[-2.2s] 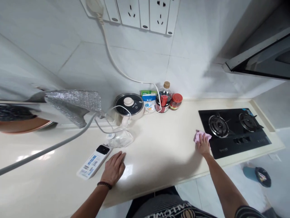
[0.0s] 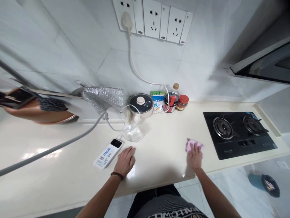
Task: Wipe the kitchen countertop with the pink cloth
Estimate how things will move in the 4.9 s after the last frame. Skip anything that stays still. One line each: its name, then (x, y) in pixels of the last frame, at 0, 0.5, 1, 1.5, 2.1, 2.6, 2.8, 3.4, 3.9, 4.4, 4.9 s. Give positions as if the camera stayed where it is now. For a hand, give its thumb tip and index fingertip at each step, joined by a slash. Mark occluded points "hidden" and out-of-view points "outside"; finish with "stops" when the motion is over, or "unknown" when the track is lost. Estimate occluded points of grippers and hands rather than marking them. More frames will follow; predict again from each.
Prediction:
pink cloth: (194, 145) (186, 149) (209, 151) (209, 152) (209, 152) (183, 139) (189, 128) (177, 130) (193, 116) (191, 111) (196, 110)
clear plastic bottle: (133, 132) (133, 132) (132, 133) (172, 140) (174, 129) (157, 122) stops
left hand: (133, 156)/(135, 148) (135, 153)/(126, 144) (138, 136)/(128, 129) (168, 150)/(165, 136) (174, 137)/(170, 125) (161, 129)/(148, 120) (150, 146)/(145, 138) (141, 167)/(138, 156) stops
right hand: (191, 151)/(191, 144) (184, 156)/(182, 148) (204, 155)/(206, 148) (204, 155)/(206, 148) (204, 155)/(206, 148) (181, 147)/(179, 138) (186, 133)/(186, 126) (173, 138)/(172, 129) (190, 119)/(191, 115) (188, 113)/(187, 109) (194, 113)/(194, 109)

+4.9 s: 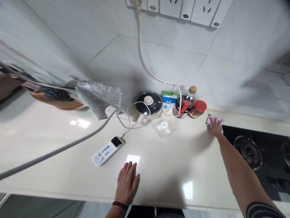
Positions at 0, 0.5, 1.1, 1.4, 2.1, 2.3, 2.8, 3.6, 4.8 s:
pink cloth: (214, 121) (221, 157) (207, 182) (210, 153) (189, 183) (187, 162) (181, 125) (180, 145) (172, 163)
right hand: (210, 124)/(212, 118) (216, 161)/(218, 152) (201, 189)/(201, 176) (205, 158)/(206, 148) (186, 199)/(179, 185) (184, 175)/(179, 163) (175, 131)/(176, 122) (177, 154)/(173, 144) (171, 173)/(167, 161)

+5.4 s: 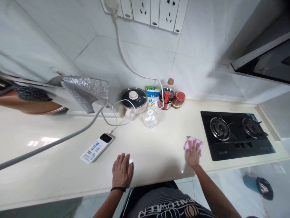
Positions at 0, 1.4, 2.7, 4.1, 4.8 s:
pink cloth: (193, 144) (195, 168) (150, 168) (193, 152) (194, 151)
clear plastic bottle: (150, 118) (150, 118) (150, 118) (150, 118) (146, 144)
left hand: (130, 164)/(128, 154) (132, 164)/(130, 154) (130, 165)/(129, 156) (145, 139)/(136, 129) (140, 155)/(140, 137)
right hand: (181, 150)/(184, 145) (194, 175)/(191, 170) (146, 180)/(140, 172) (188, 154)/(190, 147) (188, 156)/(191, 148)

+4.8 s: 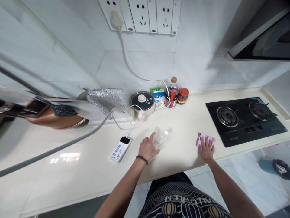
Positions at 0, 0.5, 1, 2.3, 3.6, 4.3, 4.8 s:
pink cloth: (206, 140) (201, 141) (158, 142) (155, 132) (188, 141) (151, 136) (136, 130)
clear plastic bottle: (161, 139) (149, 157) (131, 168) (129, 177) (158, 112) (160, 111) (160, 111)
left hand: (158, 149)/(154, 133) (150, 166)/(145, 149) (136, 171)/(121, 162) (135, 181)/(122, 171) (162, 119)/(152, 112) (126, 171)/(127, 170) (126, 171)/(127, 170)
right hand: (201, 145)/(202, 138) (196, 144)/(197, 138) (156, 152)/(151, 146) (154, 137)/(153, 132) (187, 142)/(188, 140) (149, 139)/(150, 136) (135, 132)/(136, 129)

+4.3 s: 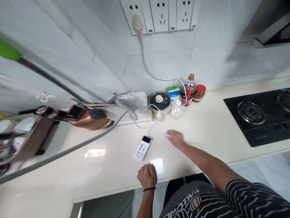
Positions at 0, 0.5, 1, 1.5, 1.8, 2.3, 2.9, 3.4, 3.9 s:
pink cloth: (169, 134) (155, 129) (162, 170) (217, 146) (182, 161) (209, 157) (177, 153) (214, 129) (175, 129)
left hand: (149, 167)/(150, 166) (150, 167)/(150, 166) (149, 167)/(149, 166) (151, 166)/(150, 164) (152, 165)/(150, 160) stops
right hand: (168, 137)/(168, 135) (154, 130)/(155, 128) (160, 176)/(158, 169) (218, 148)/(219, 148) (179, 164)/(179, 161) (208, 159)/(209, 158) (175, 155)/(176, 151) (214, 130)/(215, 129) (175, 130)/(175, 128)

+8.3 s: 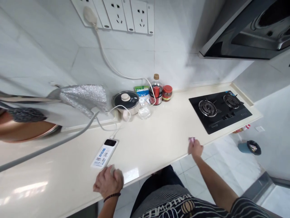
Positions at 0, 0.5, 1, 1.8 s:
pink cloth: (192, 140) (180, 137) (179, 126) (177, 109)
right hand: (191, 142)/(191, 142) (180, 139)/(180, 139) unknown

